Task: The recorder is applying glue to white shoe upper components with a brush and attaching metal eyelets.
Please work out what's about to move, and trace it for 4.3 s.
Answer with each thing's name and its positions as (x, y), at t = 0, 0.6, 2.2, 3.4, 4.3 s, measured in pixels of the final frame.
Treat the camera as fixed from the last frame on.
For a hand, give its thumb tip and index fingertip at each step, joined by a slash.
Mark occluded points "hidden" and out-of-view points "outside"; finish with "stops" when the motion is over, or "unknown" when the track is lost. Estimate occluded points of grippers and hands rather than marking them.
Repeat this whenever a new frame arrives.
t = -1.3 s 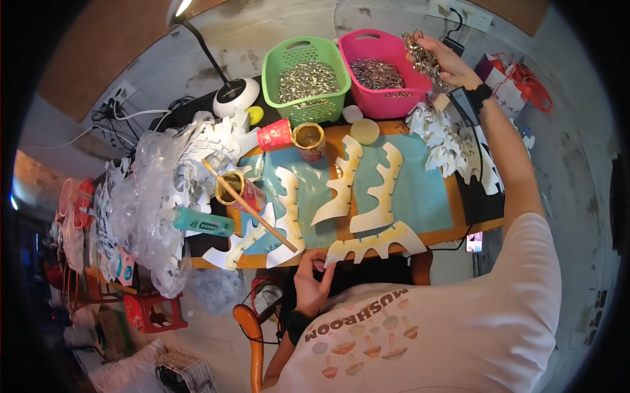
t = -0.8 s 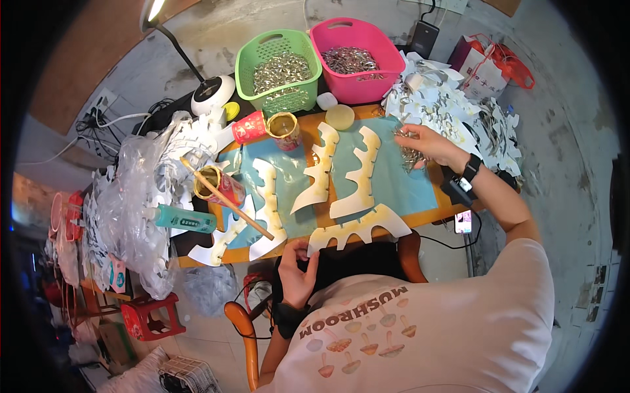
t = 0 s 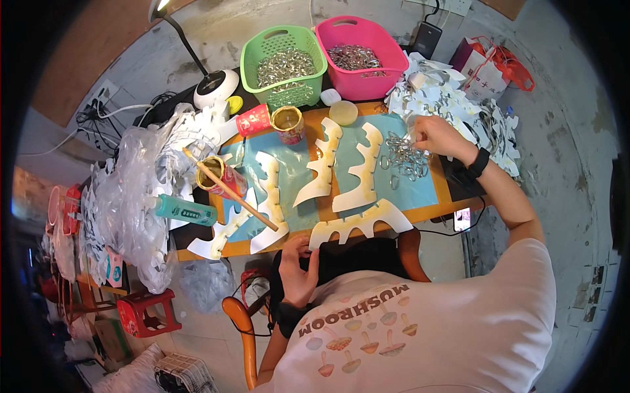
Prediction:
small bunch of metal eyelets: hidden hidden (331, 87) (312, 118) (314, 120)
left hand: (315, 251)/(304, 238) (319, 248)/(309, 235) (323, 250)/(313, 236) (321, 243)/(308, 232) (327, 240)/(320, 232)
right hand: (419, 142)/(422, 139) (358, 53)/(361, 52) (326, 87)/(329, 89) (308, 113)/(303, 111) (374, 145)/(372, 136)

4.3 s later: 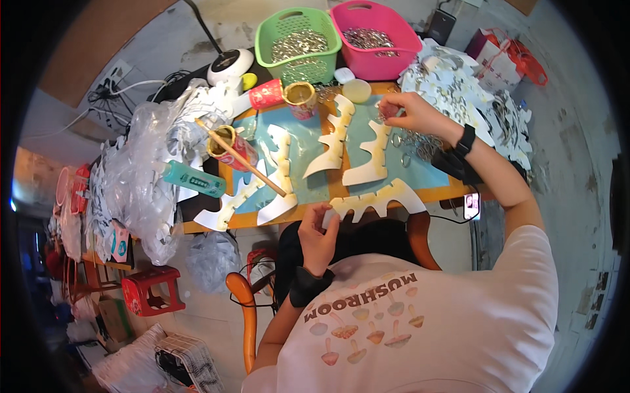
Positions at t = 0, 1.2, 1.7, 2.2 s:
white notched shoe upper piece: (378, 198) (372, 203) (371, 207) (369, 209)
single metal eyelet ring: (382, 116) (405, 183) (390, 203) (382, 203)
left hand: (337, 216)/(330, 206) (365, 206)/(359, 198) stops
right hand: (388, 122)/(386, 114) (408, 188)/(400, 181) (395, 198)/(393, 196) (385, 202)/(387, 198)

